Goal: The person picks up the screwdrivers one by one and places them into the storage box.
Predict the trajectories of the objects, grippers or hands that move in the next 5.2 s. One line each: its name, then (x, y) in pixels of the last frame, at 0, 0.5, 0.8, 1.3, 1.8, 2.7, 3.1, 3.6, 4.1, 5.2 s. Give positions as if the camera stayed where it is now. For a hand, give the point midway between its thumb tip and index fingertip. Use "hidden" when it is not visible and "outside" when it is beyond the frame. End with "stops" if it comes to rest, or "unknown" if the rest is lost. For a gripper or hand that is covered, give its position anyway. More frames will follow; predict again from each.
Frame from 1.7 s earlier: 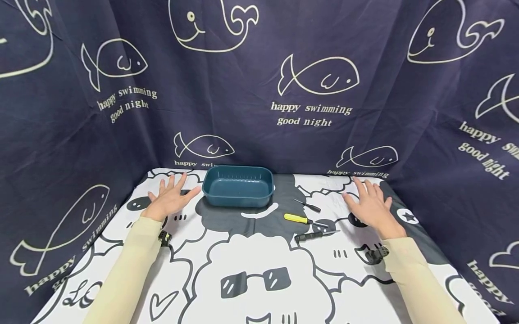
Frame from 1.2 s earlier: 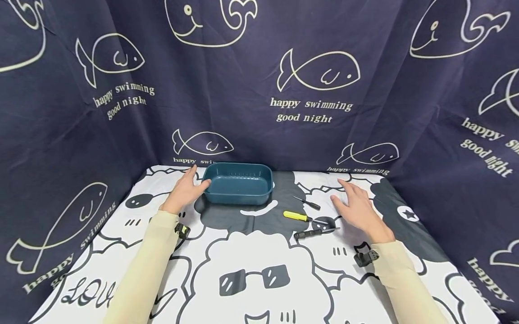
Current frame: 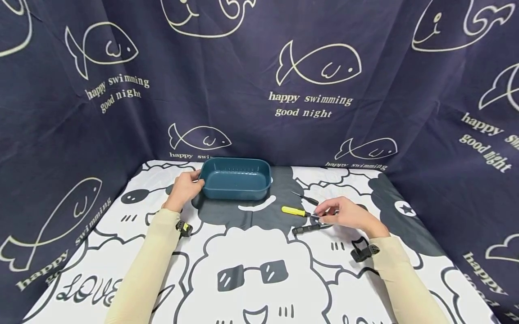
large black-handled screwdriver: (312, 228) (313, 227) (313, 227) (312, 228) (309, 224) (305, 199) (302, 193) (294, 189) (292, 187) (282, 182)
right hand: (324, 218) (324, 227) (322, 229) (322, 231) (320, 227) (315, 203) (311, 195) (304, 192) (300, 190) (290, 185)

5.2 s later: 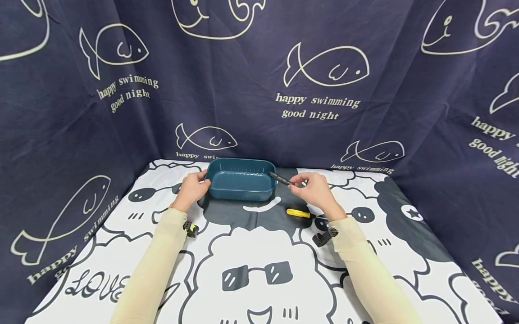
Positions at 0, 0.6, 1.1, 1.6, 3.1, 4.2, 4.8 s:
large black-handled screwdriver: (288, 183) (283, 181) (275, 177) (267, 174) (246, 173) (242, 183) (243, 183)
right hand: (295, 186) (290, 184) (283, 181) (275, 176) (254, 176) (256, 174) (274, 174)

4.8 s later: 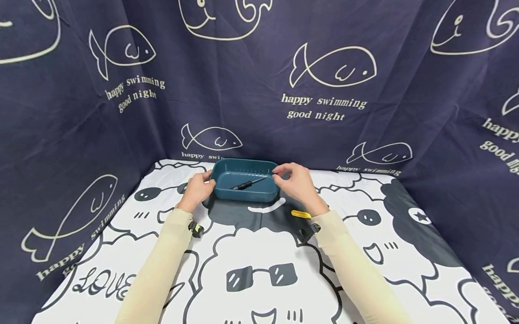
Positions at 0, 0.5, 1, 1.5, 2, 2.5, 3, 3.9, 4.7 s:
right hand: (279, 175) (296, 184) (311, 194) (315, 203) (316, 208) (316, 214) (317, 217) stops

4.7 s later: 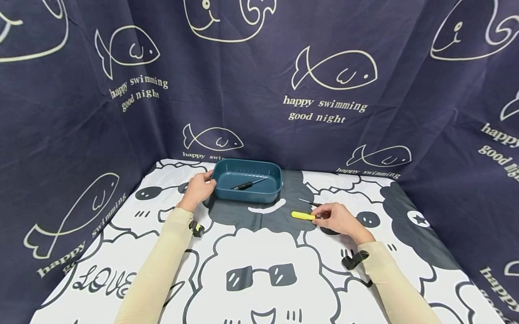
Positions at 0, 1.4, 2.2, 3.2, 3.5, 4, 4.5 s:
yellow-handled screwdriver: (310, 217) (308, 214) (308, 211) (307, 205) (307, 201) (302, 193) (295, 188)
right hand: (318, 221) (317, 217) (315, 214) (315, 210) (315, 206) (310, 197) (303, 191)

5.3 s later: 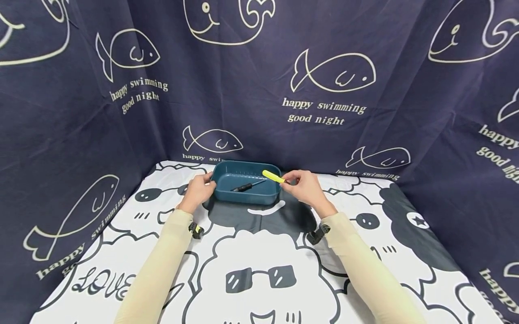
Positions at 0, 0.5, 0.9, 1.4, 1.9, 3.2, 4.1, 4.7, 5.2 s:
yellow-handled screwdriver: (279, 180) (271, 177) (263, 174) (256, 175) (250, 177) (248, 190) stops
right hand: (287, 183) (278, 179) (270, 177) (262, 178) (256, 179) (270, 182) (300, 193) (313, 193) (320, 195)

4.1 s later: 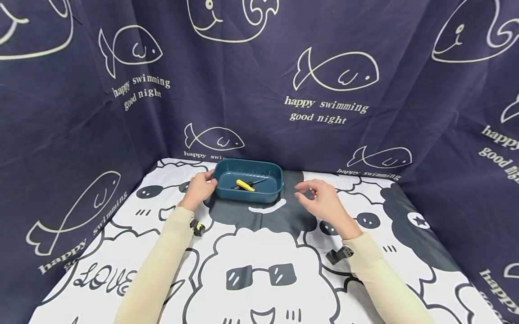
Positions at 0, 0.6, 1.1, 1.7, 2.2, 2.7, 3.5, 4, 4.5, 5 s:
right hand: (301, 192) (315, 192) (321, 194) (326, 198) (328, 202) (328, 204) stops

